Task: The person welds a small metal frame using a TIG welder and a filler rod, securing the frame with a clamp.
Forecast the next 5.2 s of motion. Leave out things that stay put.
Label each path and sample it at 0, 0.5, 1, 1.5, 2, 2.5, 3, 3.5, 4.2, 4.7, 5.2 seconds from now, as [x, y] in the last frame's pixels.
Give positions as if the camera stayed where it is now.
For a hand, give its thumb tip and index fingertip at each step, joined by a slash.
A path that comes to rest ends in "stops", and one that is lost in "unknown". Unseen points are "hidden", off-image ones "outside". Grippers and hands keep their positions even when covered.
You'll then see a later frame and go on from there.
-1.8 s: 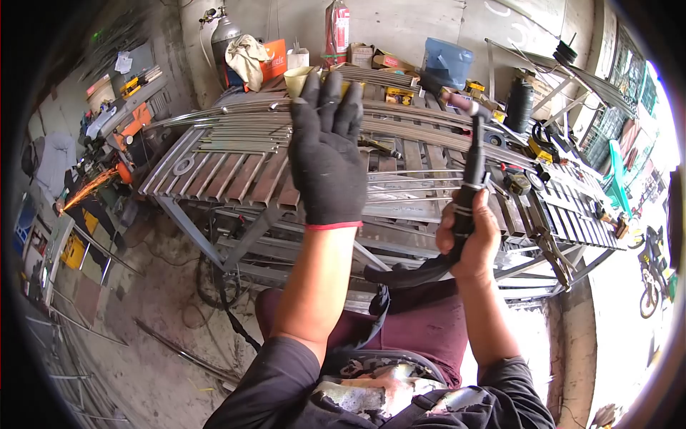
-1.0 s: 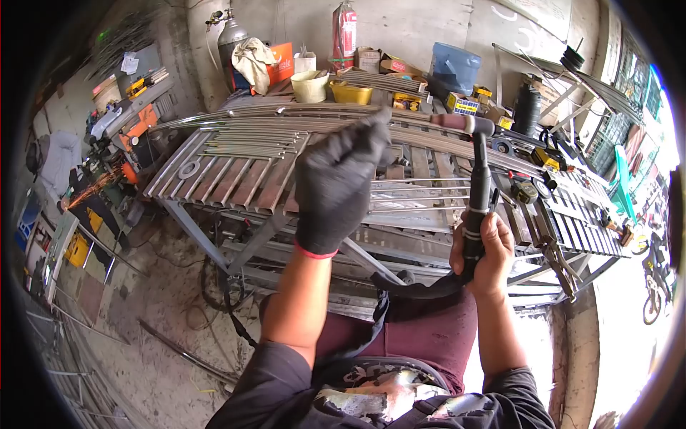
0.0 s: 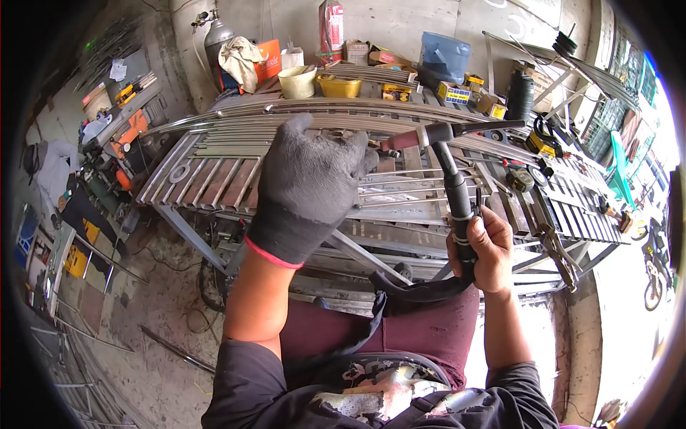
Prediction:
black TIG welding torch with pink nozzle: [457, 195] [459, 196] [487, 189] [488, 190] [482, 190] [459, 201] [467, 194] [449, 197] [432, 181] [395, 181] [393, 185]
left hand: [366, 157]/[361, 138] [377, 172]/[369, 163] [342, 150]/[349, 153] [348, 157]/[351, 144] [346, 151]/[351, 147] [366, 162]/[369, 155] [363, 145]/[368, 125] [443, 169]/[384, 107] [440, 171]/[360, 115] [386, 164]/[331, 140] [379, 174]/[320, 135]
right hand: [475, 217]/[455, 222] [482, 221]/[459, 227] [506, 213]/[474, 221] [509, 215]/[477, 223] [505, 215]/[471, 221] [484, 232]/[454, 231] [486, 226]/[457, 225] [467, 230]/[434, 225] [518, 198]/[535, 173] [473, 152]/[475, 141] [479, 167]/[481, 159]

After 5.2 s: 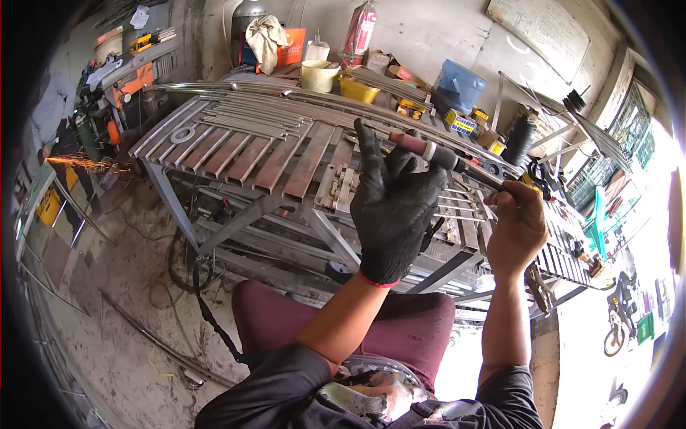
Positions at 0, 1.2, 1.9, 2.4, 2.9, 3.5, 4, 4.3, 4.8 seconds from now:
black TIG welding torch with pink nozzle: [431, 191] [455, 208] [448, 208] [425, 200] [440, 201] [458, 208] [455, 236] [448, 261] [445, 213]
left hand: [431, 179]/[373, 130] [457, 195]/[397, 126] [444, 189]/[403, 140] [424, 184]/[375, 140] [439, 190]/[387, 138] [457, 202]/[401, 145] [466, 245]/[424, 186] [443, 274]/[446, 264] [449, 219]/[447, 212]
right hand: [501, 192]/[504, 186] [530, 230]/[543, 223] [526, 207]/[531, 205] [498, 196]/[505, 189] [507, 195]/[509, 195] [505, 204]/[514, 199] [480, 237]/[490, 223] [473, 240]/[474, 239] [462, 255]/[484, 224]

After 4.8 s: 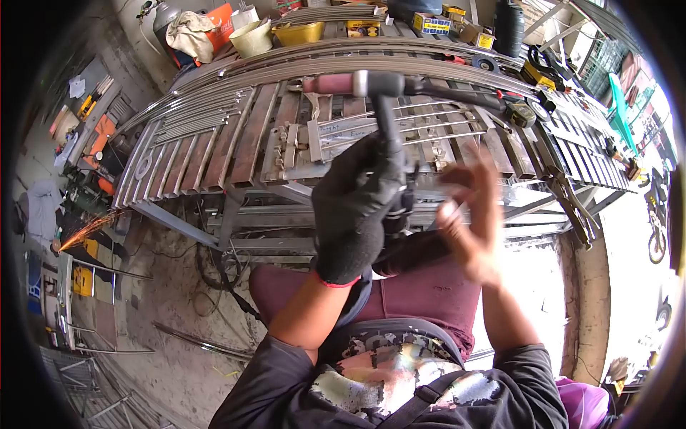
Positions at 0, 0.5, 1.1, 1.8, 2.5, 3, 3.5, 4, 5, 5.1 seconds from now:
black TIG welding torch with pink nozzle: [391, 150] [575, 164] [483, 79] [415, 72] [424, 89] [423, 103] [446, 100] [570, 171] [519, 116] [523, 112]
small steel frame with four rods: [405, 127] [414, 123] [412, 126] [395, 130] [399, 131] [394, 129] [421, 127] [415, 130] [447, 120] [452, 117]
left hand: [397, 159]/[397, 147] [400, 140]/[373, 102] [330, 117]/[335, 82] [324, 125]/[339, 94] [345, 147]/[340, 99] [338, 130]/[343, 95] [343, 128]/[353, 105] [335, 128]/[348, 106] [407, 151]/[403, 88] [407, 150]/[405, 83]
right hand: [438, 205]/[472, 146] [564, 188]/[574, 167] [502, 104]/[496, 53] [432, 87]/[412, 44] [442, 104]/[431, 68] [445, 124]/[435, 85] [459, 139]/[464, 90] [554, 231]/[599, 176] [505, 139]/[507, 142] [502, 144]/[505, 137]

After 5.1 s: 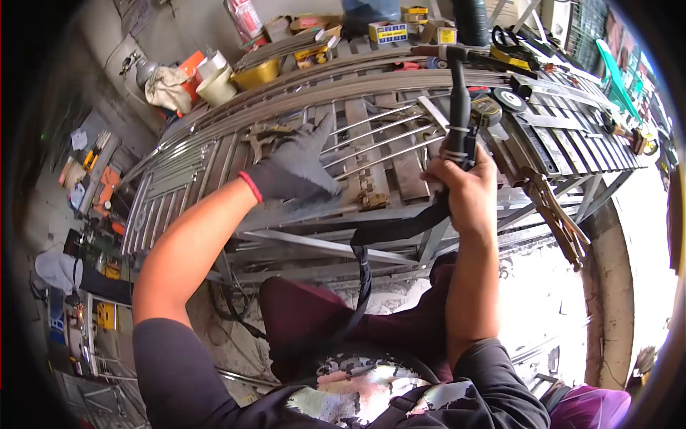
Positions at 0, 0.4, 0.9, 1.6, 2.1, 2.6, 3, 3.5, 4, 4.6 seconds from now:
black TIG welding torch with pink nozzle: [459, 113] [444, 127] [516, 171] [480, 157] [419, 135] [432, 145] [423, 139] [352, 170] [343, 177] [345, 180]
small steel frame with four rods: [375, 142] [391, 143] [424, 157] [407, 171] [375, 175] [367, 175] [362, 181] [365, 180] [356, 182] [360, 187]
flat metal jig plate with stop blocks: [322, 195] [322, 195] [310, 186] [306, 137] [298, 140] stops
left hand: [334, 188]/[327, 116] [336, 197]/[330, 108] [302, 208]/[316, 174] [296, 158]/[300, 135] [294, 220]/[281, 182] [300, 197]/[300, 172] [281, 168]/[291, 142] [293, 177]/[306, 148] [292, 178]/[307, 162] [292, 179]/[306, 161]
right hand: [435, 161]/[440, 151] [385, 188]/[395, 155] [473, 167]/[480, 162] [431, 169]/[444, 164] [397, 167]/[402, 171] [422, 184]/[429, 163] [438, 181]/[442, 139] [370, 197]/[370, 158] [355, 194]/[358, 159] [356, 196]/[362, 163]

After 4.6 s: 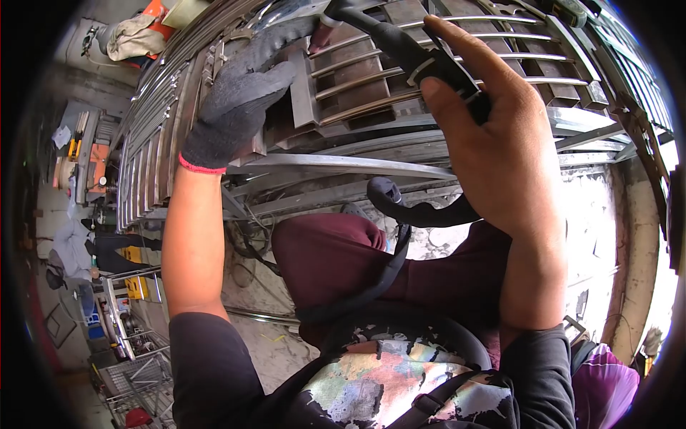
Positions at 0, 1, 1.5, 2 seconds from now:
left hand: [294, 68]/[315, 37] [291, 64]/[309, 27] [286, 68]/[306, 31] [275, 82]/[286, 46]
right hand: [429, 81]/[431, 22] [437, 93]/[442, 30] [425, 87]/[425, 26] [428, 83]/[420, 34]

